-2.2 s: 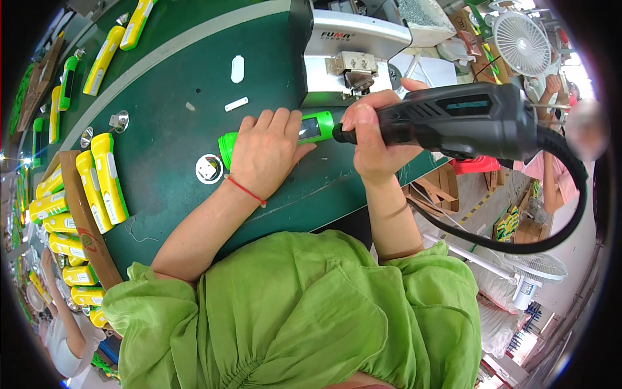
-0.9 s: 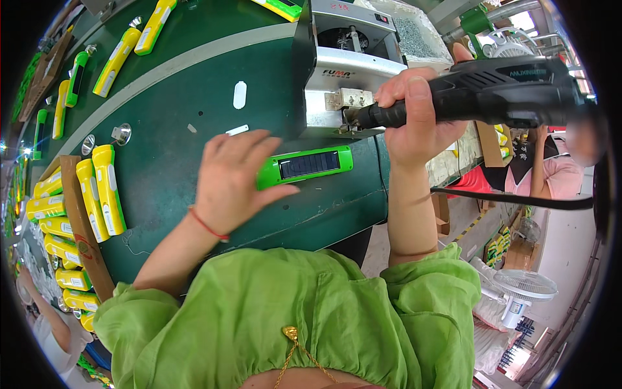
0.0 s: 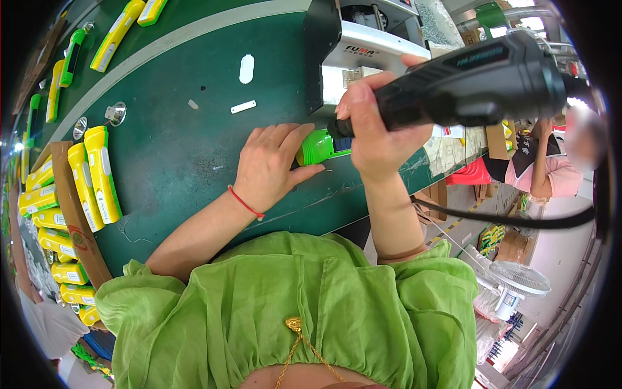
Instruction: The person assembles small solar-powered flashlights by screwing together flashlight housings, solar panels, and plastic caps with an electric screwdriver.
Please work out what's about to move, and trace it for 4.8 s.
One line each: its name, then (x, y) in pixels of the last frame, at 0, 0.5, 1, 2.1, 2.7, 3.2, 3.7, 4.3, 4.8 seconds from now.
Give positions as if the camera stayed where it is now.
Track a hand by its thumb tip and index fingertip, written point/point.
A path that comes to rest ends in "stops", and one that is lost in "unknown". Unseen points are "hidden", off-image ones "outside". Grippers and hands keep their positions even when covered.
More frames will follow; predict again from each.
black electric screwdriver: (457, 89) (442, 90) (500, 99) (434, 120) (499, 134) (470, 185) (454, 164) (471, 170) (514, 117)
green and yellow solar flashlight: (340, 143) (333, 145) (334, 136) (307, 135) (300, 145) (201, 110) outside outside outside
green and yellow solar flashlight: (117, 35) (117, 35) (117, 35) (117, 35) (117, 35) (117, 35) (117, 35) outside (265, 151)
left hand: (319, 168)/(311, 128) (316, 170)/(312, 128) (297, 157)/(300, 122) (298, 154)/(301, 121) (268, 157)/(267, 126) (177, 148)/(175, 119) outside (142, 10)/(123, 5) (303, 172)/(310, 131)
right hand: (354, 89)/(402, 54) (340, 90)/(393, 62) (449, 70)/(496, 51) (338, 125)/(367, 103) (398, 139)/(440, 123) (411, 175)/(458, 127) (386, 156)/(435, 112) (405, 157)/(453, 112) (473, 87)/(510, 61)

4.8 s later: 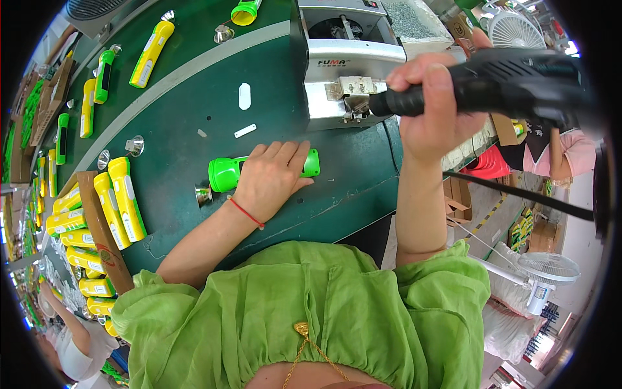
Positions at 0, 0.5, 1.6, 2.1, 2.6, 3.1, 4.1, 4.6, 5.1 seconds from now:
black electric screwdriver: (486, 88) (435, 79) (419, 128) (475, 74) (468, 149) (442, 185) (444, 49) (416, 80) (407, 73)
green and yellow solar flashlight: (264, 169) (278, 170) (284, 170) (291, 165) (292, 163) (292, 165) (333, 155) stops
left hand: (305, 185)/(305, 146) (320, 181)/(314, 150) (327, 181)/(316, 152) (330, 177)/(320, 139) (261, 183)/(265, 149) (265, 186)/(265, 151) (307, 180)/(300, 146) (315, 179)/(303, 147) (316, 181)/(305, 150)
right hand: (430, 68)/(470, 30) (371, 79)/(384, 65) (334, 126)/(380, 86) (416, 60)/(466, 23) (396, 132)/(445, 84) (360, 161)/(408, 126) (384, 59)/(413, 10) (332, 100)/(370, 47) (315, 111)/(356, 55)

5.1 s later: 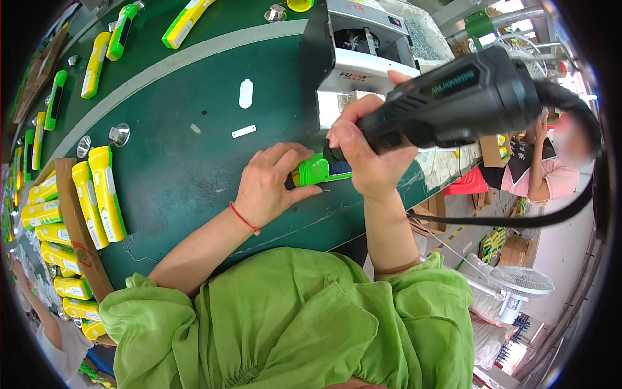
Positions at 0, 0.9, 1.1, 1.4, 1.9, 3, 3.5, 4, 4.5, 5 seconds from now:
black electric screwdriver: (437, 105) (487, 156) (495, 139) (471, 90) (457, 176) (476, 210) (466, 219) (460, 211) (454, 204) (433, 219)
green and yellow solar flashlight: (332, 167) (333, 162) (330, 159) (331, 159) (323, 158) (332, 159) (333, 158) (332, 158) (326, 158) (327, 161)
left hand: (315, 190)/(308, 159) (304, 184)/(302, 154) (298, 178)/(299, 150) (298, 178)/(299, 148) (302, 179)/(304, 147) (313, 192)/(317, 182) (313, 194)/(315, 185) (314, 192)/(315, 184) (303, 187)/(304, 157) (303, 183)/(307, 157)
right hand: (339, 125)/(389, 75) (448, 133)/(491, 100) (461, 107)/(507, 86) (417, 80)/(443, 53) (387, 159)/(447, 103) (455, 204)/(489, 128) (432, 215)/(480, 135) unknown

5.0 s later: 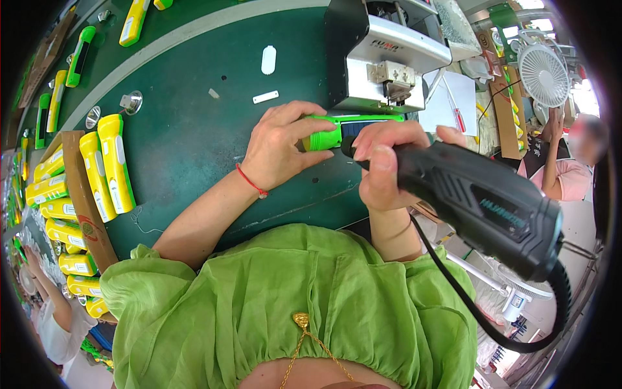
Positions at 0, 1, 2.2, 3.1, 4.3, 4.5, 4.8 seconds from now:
black electric screwdriver: (462, 194) (446, 101) (495, 184) (496, 197) (452, 201) (440, 193) (426, 210)
green and yellow solar flashlight: (350, 132) (335, 132) hidden (306, 135) (301, 158) stops
right hand: (373, 149)/(445, 112) (367, 110)/(417, 78) (430, 186)/(463, 171) (438, 193)/(462, 181) (372, 217)/(417, 119) (362, 208)/(409, 103) (344, 212)/(407, 117)

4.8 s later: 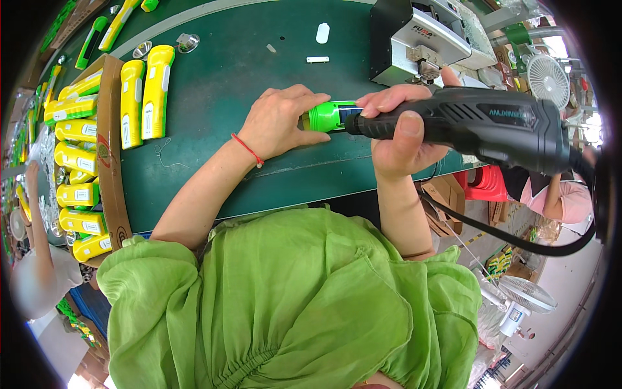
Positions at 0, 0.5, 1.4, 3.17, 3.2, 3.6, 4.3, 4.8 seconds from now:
black electric screwdriver: (466, 124) (455, 128) (512, 144) (485, 137) (486, 138) (485, 123) (476, 107) (493, 139)
green and yellow solar flashlight: (342, 115) (343, 117) (306, 69) outside outside outside (80, 167) (76, 147)
green and yellow solar flashlight: outside outside outside outside outside outside (67, 150) (66, 134)
left hand: (321, 136)/(327, 100) (327, 141)/(330, 104) (309, 64)/(307, 57) outside outside outside (67, 150)/(58, 168) outside
right hand: (409, 111)/(446, 65) (370, 102)/(421, 75) (464, 129)/(504, 107) (451, 117)/(477, 108) (451, 119)/(477, 109) (449, 105)/(477, 94) (446, 98)/(471, 74) (455, 120)/(487, 108)

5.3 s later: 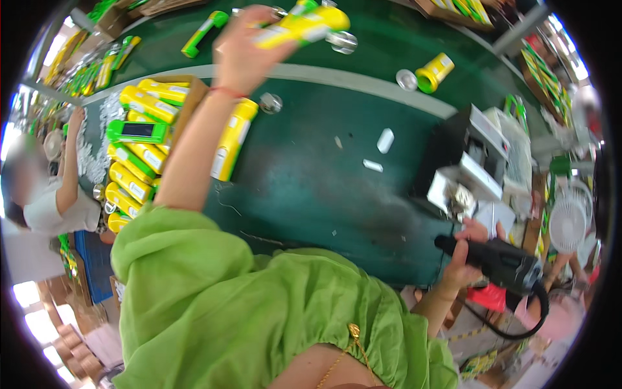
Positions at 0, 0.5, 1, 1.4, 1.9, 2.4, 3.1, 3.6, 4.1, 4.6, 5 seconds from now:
black electric screwdriver: (494, 261) (523, 263) (535, 225) (534, 222) (506, 221) (501, 251) (491, 273) (492, 265) (495, 239) (492, 232) (478, 228)
green and yellow solar flashlight: (299, 29) (313, 145) (368, 211) (364, 211) (368, 210) stops
left hand: (297, 44)/(280, 17) (323, 169)/(348, 128) (389, 236)/(399, 210) (387, 234)/(395, 210) (390, 234)/(398, 209) (406, 235)/(409, 222) (406, 236)/(425, 220) (406, 240)/(432, 218) (393, 238)/(395, 211) (394, 238)/(397, 213) (406, 244)/(415, 218)
right hand: (463, 239)/(501, 223) (496, 239)/(529, 228) (504, 206)/(531, 192) (504, 196)/(519, 192) (470, 201)/(498, 190) (488, 238)/(517, 211) (487, 264)/(519, 230) (474, 242)/(513, 221) (465, 214)/(499, 200) (450, 205)/(483, 196) (452, 213)/(482, 200)

